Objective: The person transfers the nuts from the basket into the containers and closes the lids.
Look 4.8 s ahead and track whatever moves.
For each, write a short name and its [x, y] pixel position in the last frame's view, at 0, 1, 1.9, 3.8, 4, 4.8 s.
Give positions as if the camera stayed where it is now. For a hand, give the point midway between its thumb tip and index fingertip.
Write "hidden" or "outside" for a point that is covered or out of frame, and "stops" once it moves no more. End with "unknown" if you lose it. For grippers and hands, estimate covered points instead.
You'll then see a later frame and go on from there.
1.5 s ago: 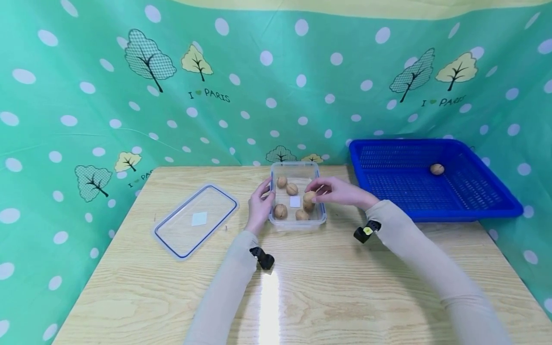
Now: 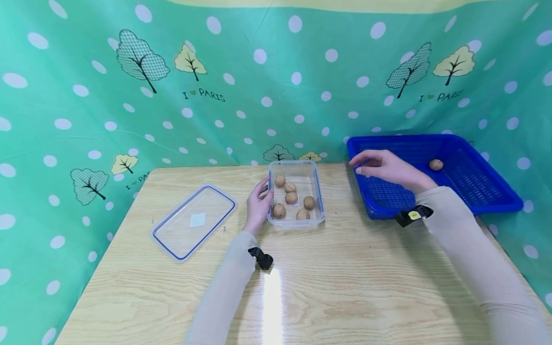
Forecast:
brown walnut: [436, 165] hidden hidden hidden [412, 166] [387, 176]
right hand: [352, 167] [378, 154] [401, 153] unknown

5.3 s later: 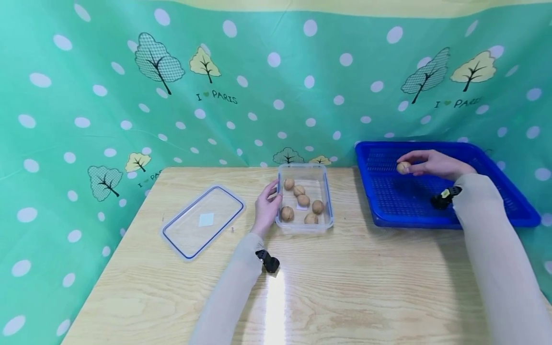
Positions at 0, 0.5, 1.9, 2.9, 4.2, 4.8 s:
brown walnut: [404, 168] [408, 162] [373, 167] [341, 177] [306, 200] [304, 214]
right hand: [402, 166] [406, 159] [370, 164] [336, 176] [302, 201] [303, 199]

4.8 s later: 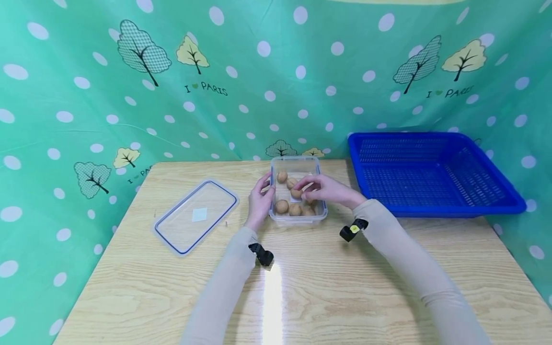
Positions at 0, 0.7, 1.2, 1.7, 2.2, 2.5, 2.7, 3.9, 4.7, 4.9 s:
clear plastic lid with blue seal: [197, 217] [197, 217] [197, 217] [197, 217] [197, 217] [197, 217] [197, 217] [206, 213] [208, 205] [212, 201]
left hand: [268, 179] [248, 183] [228, 189] [197, 193] [170, 194] [170, 201] [171, 203] [177, 205] [176, 200] [179, 197]
right hand: [296, 193] [282, 190] [269, 191] [254, 192] [237, 200] [231, 206] [226, 211] [227, 207] [231, 196] [235, 191]

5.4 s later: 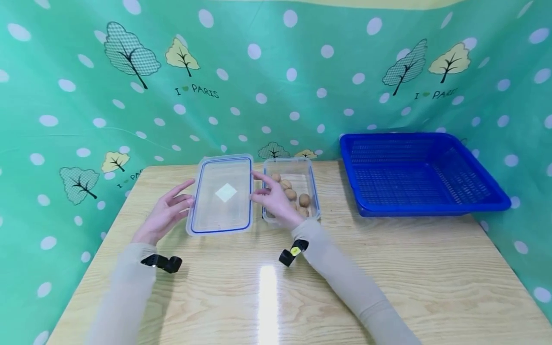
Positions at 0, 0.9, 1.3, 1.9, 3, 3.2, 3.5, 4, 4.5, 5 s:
clear plastic lid with blue seal: [223, 195] [275, 191] [285, 185] [286, 165] [286, 195] [286, 199] [292, 196] [292, 184] stops
left hand: [186, 192] [240, 187] [249, 181] [251, 167] [261, 187] [260, 188] [259, 186] [261, 187] [262, 182] [262, 182]
right hand: [247, 184] [300, 182] [311, 176] [318, 162] [310, 185] [307, 188] [313, 185] [315, 175] [312, 176] [310, 177]

